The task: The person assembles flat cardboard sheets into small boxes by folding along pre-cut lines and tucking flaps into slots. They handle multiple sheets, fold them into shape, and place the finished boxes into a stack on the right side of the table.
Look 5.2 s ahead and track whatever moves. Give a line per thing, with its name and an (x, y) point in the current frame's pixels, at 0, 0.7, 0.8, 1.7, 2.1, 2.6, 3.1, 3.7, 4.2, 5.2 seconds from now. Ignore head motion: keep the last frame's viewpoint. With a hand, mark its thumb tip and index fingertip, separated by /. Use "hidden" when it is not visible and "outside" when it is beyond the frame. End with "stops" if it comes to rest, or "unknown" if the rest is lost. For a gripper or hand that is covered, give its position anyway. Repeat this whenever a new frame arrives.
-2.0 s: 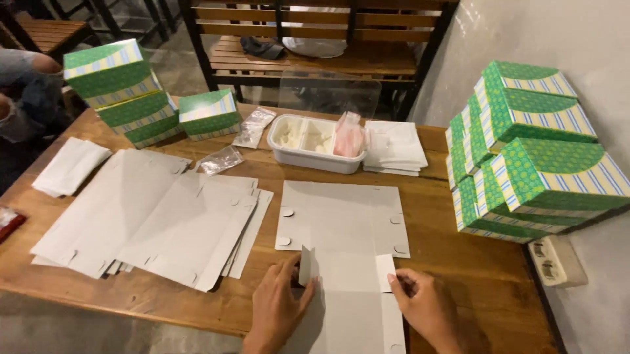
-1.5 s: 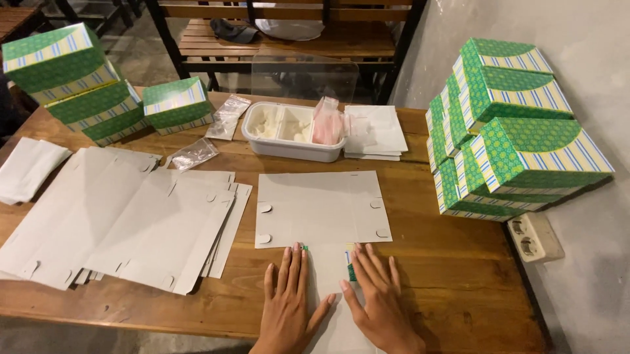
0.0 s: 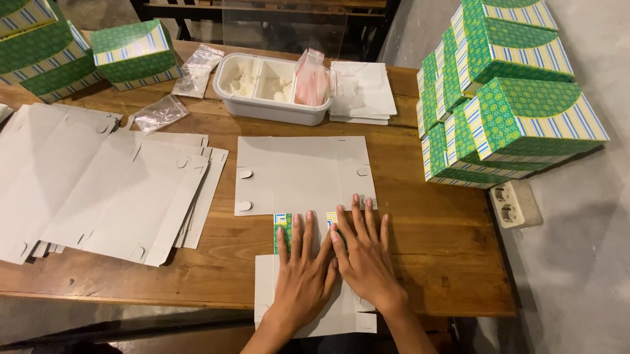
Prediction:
green patterned cardboard box blank with white back: (310, 234) (311, 234) (312, 234) (313, 230) (312, 230) (306, 242) (311, 245) (304, 243) (301, 249) (300, 247)
left hand: (336, 261)/(337, 225) (338, 261)/(336, 226) (336, 261)/(333, 225) (311, 229)/(301, 202) (339, 223)/(335, 173) (339, 253)/(341, 198) (341, 255)/(341, 203) (331, 254)/(336, 198) (314, 238)/(333, 208) (332, 242)/(337, 211)
right hand: (333, 235)/(337, 204) (347, 272)/(343, 241) (346, 272)/(339, 241) (364, 245)/(361, 227) (369, 240)/(362, 225) (379, 234)/(380, 218) (385, 234)/(381, 218) (349, 230)/(338, 214) (335, 245)/(323, 220) (325, 259)/(338, 221)

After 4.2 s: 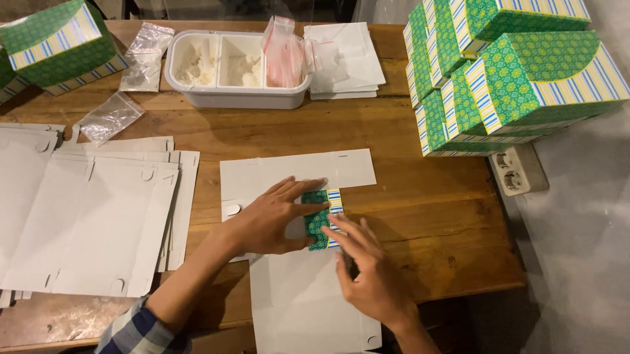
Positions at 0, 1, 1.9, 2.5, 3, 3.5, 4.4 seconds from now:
green patterned cardboard box blank with white back: (300, 261) (300, 255) (302, 256) (302, 263) (304, 260) (305, 267) (315, 265)
left hand: (313, 243)/(329, 207) (333, 244)/(334, 208) (333, 244)/(336, 207) (332, 249)/(333, 211) (331, 246)/(333, 214) (330, 252)/(336, 211) (275, 264)/(228, 229)
right hand: (337, 252)/(321, 227) (328, 265)/(338, 223) (332, 231)/(336, 191) (333, 258)/(342, 216) (327, 232)/(339, 189) (337, 273)/(347, 228) (327, 231)/(296, 217)

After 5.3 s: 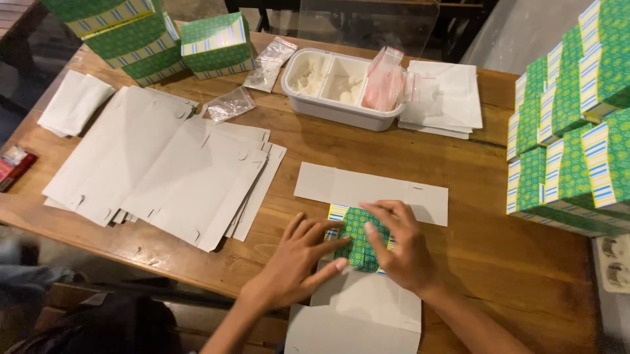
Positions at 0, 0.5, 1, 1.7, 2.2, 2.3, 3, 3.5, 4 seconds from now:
left hand: (346, 264)/(350, 241) (329, 206)/(332, 190) (331, 213)/(334, 190) (326, 233)/(342, 181) (325, 242)/(345, 187) (325, 242)/(346, 186) (322, 266)/(349, 198) (327, 247)/(347, 187) (331, 209)/(345, 184)
right hand: (370, 226)/(361, 207) (355, 239)/(355, 203) stops

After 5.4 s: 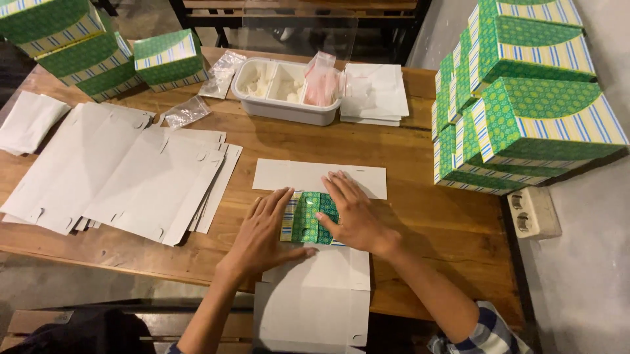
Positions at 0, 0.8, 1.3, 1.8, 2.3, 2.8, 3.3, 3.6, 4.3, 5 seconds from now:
green patterned cardboard box blank with white back: (317, 258) (200, 177) (286, 226) (299, 239) (298, 233) (308, 225) stops
left hand: (312, 258)/(294, 190) (153, 168)/(154, 200) (347, 261)/(353, 216) (278, 202)/(282, 191) (266, 168)/(273, 176) (281, 194)/(275, 152) (336, 209)/(332, 189) (325, 195)/(331, 177) (336, 206)/(341, 185) (331, 211)/(336, 181)
right hand: (318, 215)/(321, 180) (339, 187)/(333, 181) (346, 187)/(348, 173) (359, 196)/(354, 178) (352, 191)/(349, 173) (367, 185)/(381, 169) (364, 159)/(357, 156) (341, 181)/(338, 168) (340, 172)/(351, 147) (336, 203)/(347, 149)

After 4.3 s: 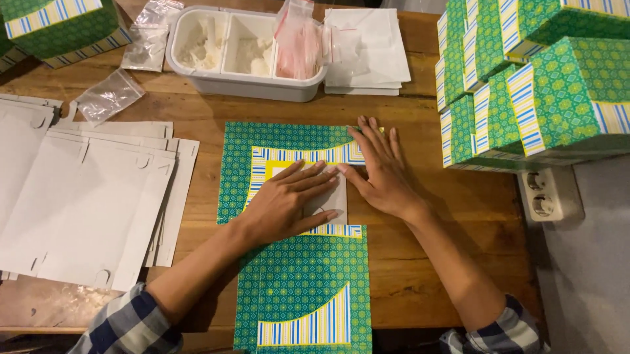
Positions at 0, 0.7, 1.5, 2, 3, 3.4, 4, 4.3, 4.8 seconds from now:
left hand: (340, 215)/(341, 184) (334, 223)/(335, 180) (331, 217)/(337, 177) (332, 217)/(336, 178) (263, 200)/(220, 165) (270, 229)/(220, 192) (267, 217)/(225, 212) (272, 207)/(221, 189) (266, 185)/(221, 166)
right hand: (338, 165)/(347, 130) (336, 205)/(343, 133) (342, 166)/(338, 135) (339, 210)/(338, 137) (340, 170)/(338, 138) (346, 179)/(317, 158) (342, 199)/(302, 180) (344, 198)/(303, 181) (339, 195)/(301, 178)

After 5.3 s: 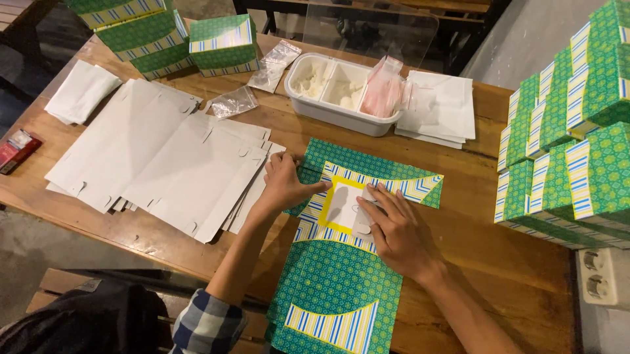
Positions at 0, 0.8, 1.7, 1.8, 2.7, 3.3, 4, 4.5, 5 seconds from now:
left hand: (329, 188)/(301, 160) (310, 187)/(287, 156) (350, 191)/(361, 163) (344, 184)/(348, 157) (338, 210)/(348, 163) (336, 196)/(348, 163) (329, 230)/(351, 164) (330, 222)/(349, 164) (335, 195)/(348, 161)
right hand: (374, 222)/(357, 202) (370, 220)/(358, 205) (372, 216)/(355, 191) (364, 224)/(357, 190) (349, 232)/(359, 193) stops

